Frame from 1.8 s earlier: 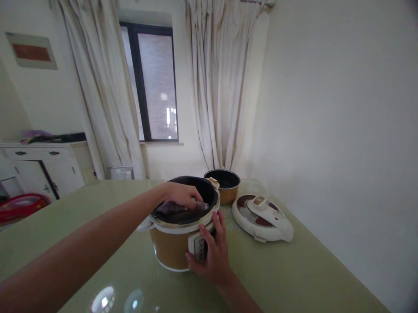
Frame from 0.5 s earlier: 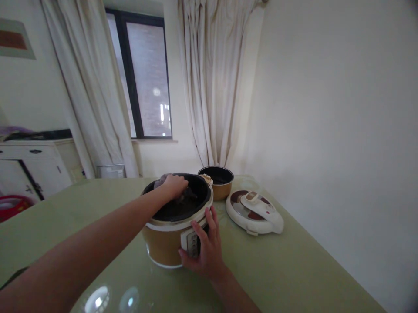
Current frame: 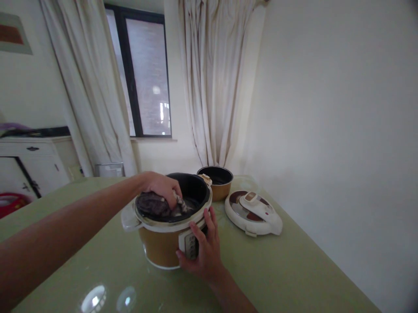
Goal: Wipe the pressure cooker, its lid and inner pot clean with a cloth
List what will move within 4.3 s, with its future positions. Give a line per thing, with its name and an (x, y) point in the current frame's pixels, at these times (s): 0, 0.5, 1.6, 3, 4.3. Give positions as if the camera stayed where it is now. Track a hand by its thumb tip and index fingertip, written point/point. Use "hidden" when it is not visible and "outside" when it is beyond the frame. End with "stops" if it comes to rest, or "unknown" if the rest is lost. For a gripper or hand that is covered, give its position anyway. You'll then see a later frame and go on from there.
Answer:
gray-purple cloth: (157, 205) (173, 202) (186, 204) (158, 204) (178, 203)
left hand: (172, 208)/(178, 211) (191, 199)/(196, 197) (201, 192)/(199, 191) (166, 206)/(168, 203) (200, 192)/(197, 197)

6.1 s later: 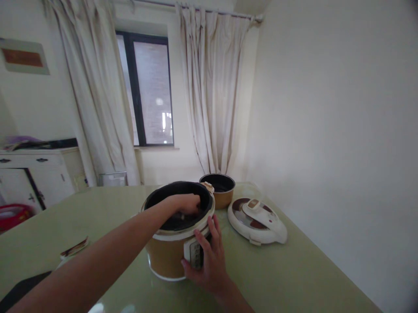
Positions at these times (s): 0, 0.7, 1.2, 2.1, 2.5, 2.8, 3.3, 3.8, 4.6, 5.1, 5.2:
gray-purple cloth: (185, 217) (208, 211) (263, 256) (258, 275) stops
gold and white pressure cooker body: (176, 238) (176, 238) (173, 242) (182, 235) (183, 233) (180, 235) (181, 239) (178, 234) (181, 234) (180, 231) (179, 231)
gold inner pot with black lining: (219, 190) (219, 190) (219, 190) (215, 184) (218, 154) (187, 165) (177, 196) (178, 200) stops
left hand: (196, 212)/(196, 210) (208, 193)/(200, 203) (204, 259)/(211, 241) (147, 243)/(147, 229) (148, 241)/(149, 228) (148, 240)/(149, 228) (149, 239)/(150, 227) (140, 239)/(146, 226) (184, 222)/(179, 222) (179, 217)/(175, 221) (179, 217)/(175, 222)
right hand: (189, 257)/(196, 232) (189, 261)/(232, 220) (258, 259)/(258, 234) (218, 195)/(222, 194) (225, 164)/(231, 164) (210, 173)/(216, 167) (194, 205)/(201, 196) (213, 200)/(209, 194) (254, 210)/(262, 207) (244, 205)/(250, 200) (245, 202)/(251, 199)

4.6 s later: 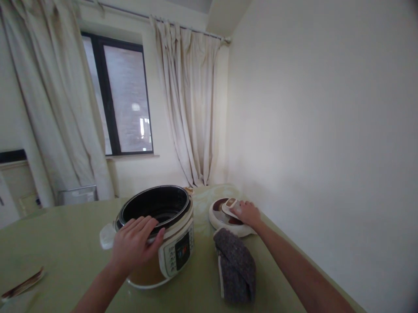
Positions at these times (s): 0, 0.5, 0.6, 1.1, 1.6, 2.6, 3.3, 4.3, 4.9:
gold and white pressure cooker body: (159, 240) (158, 236) (156, 238) (154, 238) (154, 246) (155, 246) (160, 270) (174, 273) (175, 274)
white and brown cooker lid: (233, 217) (232, 216) (232, 214) (208, 186) (149, 208) (153, 207) (155, 218) hidden hidden
left hand: (161, 227)/(156, 229) (157, 223)/(153, 228) (157, 223)/(153, 229) (146, 225)/(153, 210) (119, 244)/(122, 232) (117, 227)/(111, 215) (146, 260)/(106, 259) (210, 267)/(184, 279) (154, 275)/(125, 265)
right hand: (231, 208)/(238, 204) (222, 205)/(228, 200) (223, 202)/(229, 198) (211, 172)/(212, 167) (146, 190)/(155, 179) (141, 194)/(153, 183) (133, 197)/(158, 184) unknown

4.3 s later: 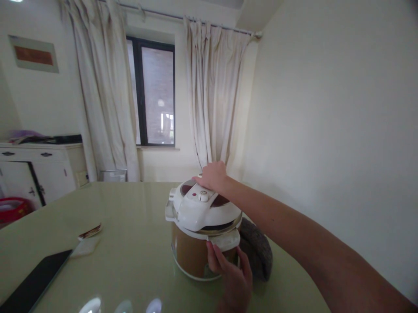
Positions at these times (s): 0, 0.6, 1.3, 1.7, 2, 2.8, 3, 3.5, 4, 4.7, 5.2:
gold and white pressure cooker body: (202, 245) (204, 246) (206, 247) (205, 247) (206, 248) (226, 244) (223, 244) (223, 246) (218, 242) stops
white and brown cooker lid: hidden hidden (205, 206) (204, 205) (205, 207) (224, 206) (224, 206) (223, 206) (223, 203) stops
left hand: (233, 249)/(215, 249) (188, 242)/(169, 228) (180, 222)/(166, 200) (179, 225)/(165, 204) (178, 226)/(165, 204) (219, 241)/(191, 223) (186, 219)/(187, 211) (194, 186)/(201, 187) unknown

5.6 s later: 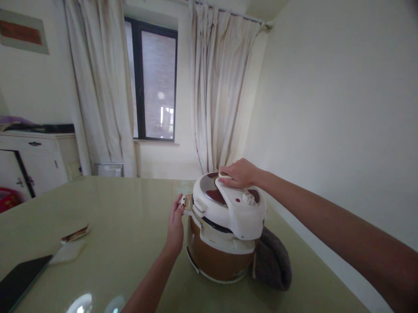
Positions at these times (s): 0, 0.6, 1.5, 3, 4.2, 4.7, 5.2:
left hand: (182, 204)/(183, 196) (183, 203)/(186, 195) (183, 202)/(187, 195) (190, 199)/(190, 195) (188, 201)/(189, 195) stops

